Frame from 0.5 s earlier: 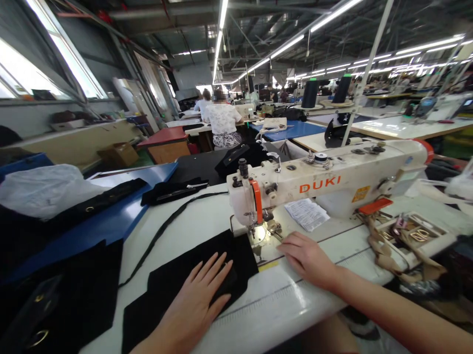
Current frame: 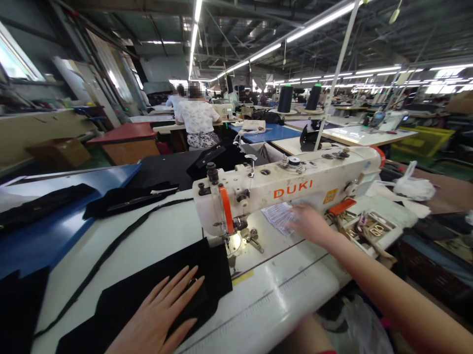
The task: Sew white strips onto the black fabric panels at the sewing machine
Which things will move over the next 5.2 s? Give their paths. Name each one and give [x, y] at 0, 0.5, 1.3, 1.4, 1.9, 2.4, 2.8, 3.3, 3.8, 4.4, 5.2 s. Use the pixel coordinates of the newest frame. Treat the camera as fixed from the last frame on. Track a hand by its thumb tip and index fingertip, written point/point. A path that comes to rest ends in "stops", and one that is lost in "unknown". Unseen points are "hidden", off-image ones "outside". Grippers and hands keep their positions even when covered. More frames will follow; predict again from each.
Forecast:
black fabric panel: [152, 307] [161, 294] [142, 318] [142, 318] [141, 323] [144, 317] [147, 315] [147, 314] [146, 318] [158, 293] [159, 293]
white label strip: hidden [290, 221] [210, 278] [211, 279] [215, 274] [222, 262] [223, 263] [224, 262] [209, 269] [212, 253] [212, 254]
left hand: [191, 319]/[203, 281] [188, 317]/[201, 279] [205, 286]/[208, 286] [204, 286]/[207, 287] [212, 292]/[223, 281] [217, 268]/[224, 265] [220, 267]/[225, 266] [219, 268]/[225, 267] [224, 286]/[227, 263] [227, 268]/[229, 250] [228, 268]/[231, 248]
right hand: [289, 224]/[289, 215] [293, 220]/[292, 222] [229, 267]/[224, 259] [225, 268]/[223, 263] [213, 273]/[215, 266] [236, 284]/[228, 282] [235, 285]/[229, 281] [236, 280]/[230, 280] [233, 269]/[232, 269] [235, 253]/[235, 254] [234, 254]/[233, 254]

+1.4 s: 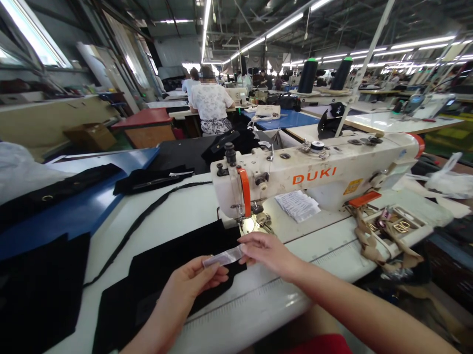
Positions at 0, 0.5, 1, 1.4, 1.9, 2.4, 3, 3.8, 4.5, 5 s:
black fabric panel: [166, 283] [166, 286] [168, 282] [170, 280] [170, 279] [169, 283] [178, 263] [179, 263] [167, 276] [155, 298]
white label strip: [224, 257] [228, 252] [234, 242] [235, 243] [236, 243] [222, 247] [225, 234] [225, 234] [219, 239] [201, 272]
left hand: [220, 262]/[222, 263] [227, 268]/[238, 259] [231, 247]/[238, 245] [234, 247]/[238, 246] [233, 248]/[239, 247] [238, 264]/[240, 244] [240, 248]/[242, 232] [241, 248]/[244, 231] [232, 255]/[236, 237] [143, 341]/[177, 300]
right hand: [239, 248]/[237, 243] [228, 251]/[229, 245] [249, 264]/[242, 261] [248, 264]/[242, 260] [249, 260]/[243, 259] [246, 250]/[245, 249] [248, 235]/[247, 236] [247, 236]/[246, 236] [252, 236]/[249, 239] [252, 253]/[246, 257]

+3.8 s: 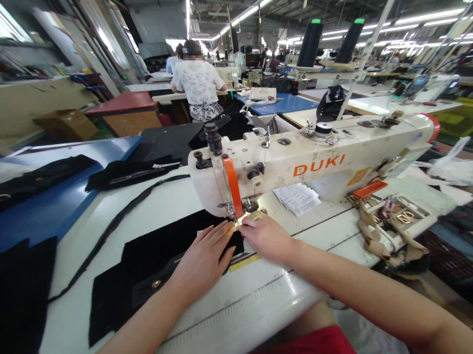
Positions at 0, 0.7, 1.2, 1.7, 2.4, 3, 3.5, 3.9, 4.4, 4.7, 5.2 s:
black fabric panel: [163, 269] [150, 283] [140, 306] [134, 237] [128, 171] stops
black fabric panel: [22, 295] [22, 295] [22, 295] outside outside hidden [150, 330] [159, 288] [152, 282] [133, 314] [133, 314]
white label strip: [218, 230] [212, 235] [194, 271] [180, 220] [164, 163] stops
white label strip: hidden hidden hidden hidden hidden hidden hidden hidden [302, 207] [278, 240] [210, 278]
left hand: [234, 249]/[238, 228] [224, 257]/[228, 235] outside/[160, 312] unknown
right hand: [241, 234]/[240, 234] [245, 235]/[243, 238] [246, 254]/[240, 259] [245, 250]/[236, 254] [246, 254]/[237, 259] [246, 256]/[238, 260] [265, 248]/[257, 251] [311, 206]/[306, 203] [311, 204]/[308, 208] [284, 235]/[281, 238] [232, 262]/[226, 253]

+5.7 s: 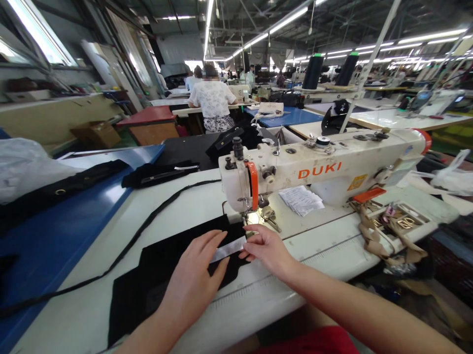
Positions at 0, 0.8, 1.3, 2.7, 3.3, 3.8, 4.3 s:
black fabric panel: [174, 275] [179, 271] [181, 269] [186, 257] [188, 251] [187, 251] [182, 251]
white label strip: [228, 249] [237, 239] [240, 240] [230, 232] [230, 228] [230, 227] [229, 223]
left hand: [225, 254]/[227, 235] [233, 244]/[240, 242] [235, 246]/[244, 243] [243, 246]/[249, 230] [245, 239]/[250, 225] [244, 237]/[247, 222] [240, 238]/[243, 223]
right hand: [239, 246]/[241, 231] [252, 260]/[247, 257] [253, 258]/[246, 257] [252, 233]/[252, 235] [253, 227]/[253, 229] [254, 228]/[253, 229] [257, 228]/[256, 231]

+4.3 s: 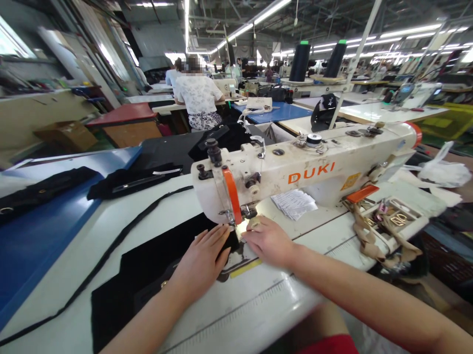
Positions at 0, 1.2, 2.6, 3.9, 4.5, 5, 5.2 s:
black fabric panel: [161, 275] [125, 184] [135, 186] stops
black fabric panel: hidden outside hidden [149, 298] [149, 290] [144, 307] [144, 307]
white label strip: [219, 232] [165, 171] [185, 169] stops
white label strip: hidden hidden hidden hidden [299, 206] [234, 287] [223, 286]
left hand: [229, 253]/[232, 234] [98, 196]/[97, 185] unknown
right hand: [247, 240]/[246, 243] [249, 253]/[241, 260] [249, 263]/[245, 270] [295, 213]/[288, 213] [304, 209]/[303, 212] [243, 284]/[243, 286] [234, 278]/[227, 268]

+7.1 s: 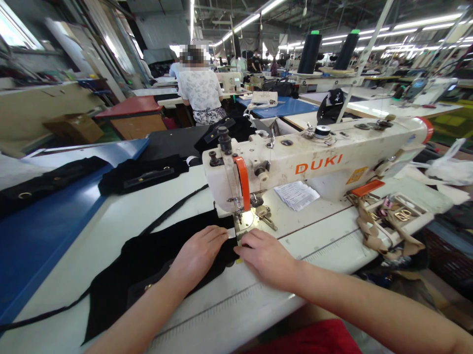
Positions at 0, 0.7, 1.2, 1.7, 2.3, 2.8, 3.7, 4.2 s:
black fabric panel: [160, 273] [162, 278] [175, 262] [177, 256] [176, 257] [175, 251] [23, 259] [112, 175]
white label strip: [231, 233] [217, 240] [224, 228] [224, 225] [224, 224] [222, 219] [187, 188] [164, 169]
left hand: [223, 242]/[231, 238] [231, 255]/[235, 238] [239, 241]/[242, 227] [239, 238]/[242, 225] [238, 236]/[242, 223] [236, 230]/[238, 220] [26, 228]/[32, 227] [143, 220]/[139, 208]
right hand: [241, 256]/[234, 254] [241, 241]/[242, 242] [247, 230]/[247, 231] [246, 228]/[245, 228] [247, 231]/[245, 230] [248, 228]/[249, 231] [249, 245]/[241, 248] [250, 246]/[241, 250]

